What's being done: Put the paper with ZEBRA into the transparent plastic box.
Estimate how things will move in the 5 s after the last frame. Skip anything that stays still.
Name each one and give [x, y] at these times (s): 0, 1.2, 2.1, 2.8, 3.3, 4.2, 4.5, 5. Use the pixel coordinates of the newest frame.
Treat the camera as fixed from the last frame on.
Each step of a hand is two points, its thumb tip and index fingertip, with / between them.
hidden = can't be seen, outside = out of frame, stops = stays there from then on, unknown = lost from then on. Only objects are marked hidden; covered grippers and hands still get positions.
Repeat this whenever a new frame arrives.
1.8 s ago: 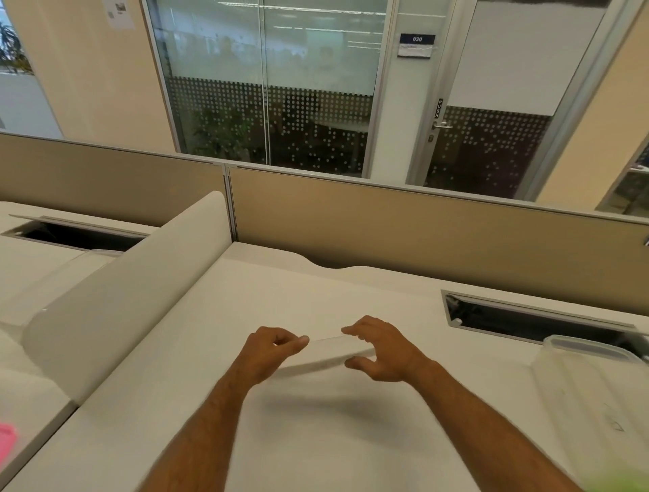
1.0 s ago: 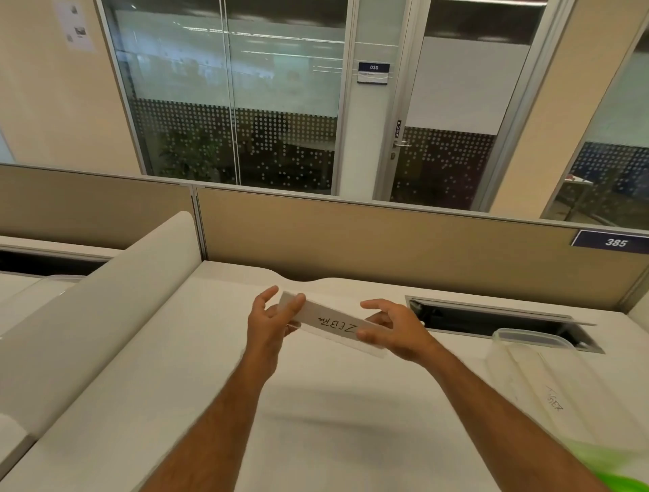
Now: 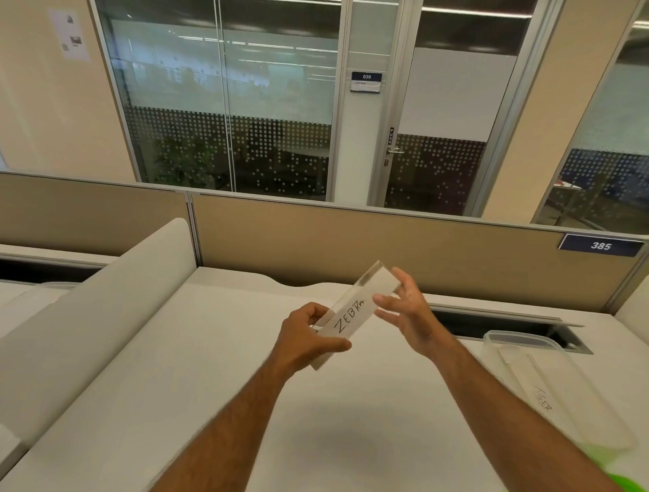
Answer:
ZEBRA paper label: [352, 314] [372, 286] [390, 341] [547, 371] [546, 386] [532, 376] [535, 380] [551, 401]
left hand: [350, 344]/[333, 318] [327, 279]/[323, 273] [350, 326]/[338, 312] [372, 408]/[343, 367] [373, 408]/[347, 367] [372, 408]/[345, 370] [396, 419]/[367, 376] [490, 470]/[452, 404]
right hand: [373, 302]/[385, 270] [408, 288]/[414, 275] [388, 360]/[392, 331] [523, 367]/[562, 371] [523, 392]/[562, 396] [522, 376]/[547, 376] [518, 377]/[538, 365] [557, 430]/[598, 404]

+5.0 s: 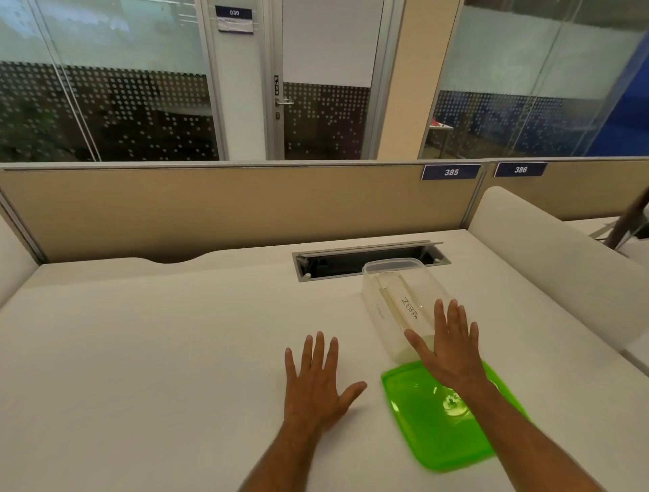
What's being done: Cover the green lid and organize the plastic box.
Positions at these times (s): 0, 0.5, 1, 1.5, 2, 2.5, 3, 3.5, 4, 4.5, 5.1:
green plastic lid: [451, 411] [451, 411] [455, 415] [462, 390] [439, 279] [411, 290] [414, 284] [413, 264] [401, 260] [423, 293] [420, 299]
left hand: [362, 381]/[333, 336] [403, 393]/[365, 358] [404, 393]/[386, 383] [383, 361]/[377, 351] [377, 289]/[362, 289] [410, 310]/[399, 298] [386, 304]/[385, 287] [387, 281]/[391, 282] [376, 279]/[378, 273] [376, 277]/[377, 280] [382, 276]/[374, 281]
right hand: [411, 332]/[442, 302] [468, 359]/[502, 346] [492, 393]/[499, 388] [493, 366]/[484, 354] [473, 282]/[473, 277] [430, 329]/[416, 302] [441, 274]/[447, 264] [427, 283]/[427, 279] [453, 266]/[440, 272] [441, 273]/[441, 275] [435, 277]/[440, 283]

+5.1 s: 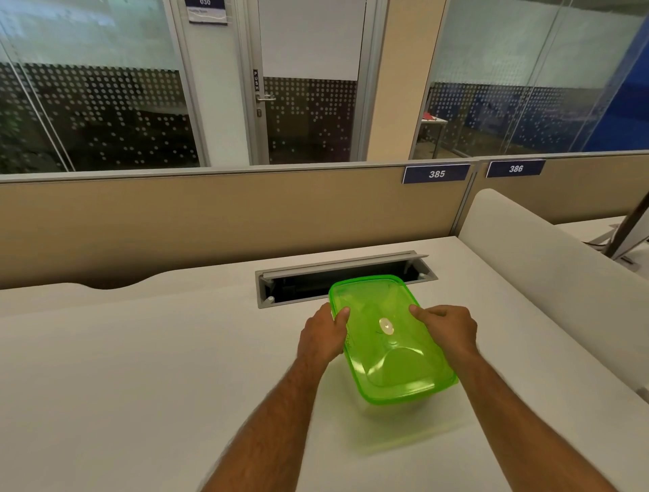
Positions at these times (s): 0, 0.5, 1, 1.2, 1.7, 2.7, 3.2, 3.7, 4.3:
left hand: [346, 306]/[339, 311] [348, 308]/[331, 304] [348, 308]/[331, 304] [347, 310]/[331, 309] [348, 314]/[333, 308] [335, 288]/[330, 296] [336, 287]/[330, 305] [367, 355]/[345, 359] [377, 387]/[354, 383]
right hand: [410, 306]/[418, 312] [406, 312]/[410, 316] [403, 295]/[405, 302] [395, 275]/[401, 292] [389, 277]/[401, 285] [391, 277]/[399, 289] [389, 277]/[404, 290] [420, 349]/[425, 351] [429, 365]/[439, 371]

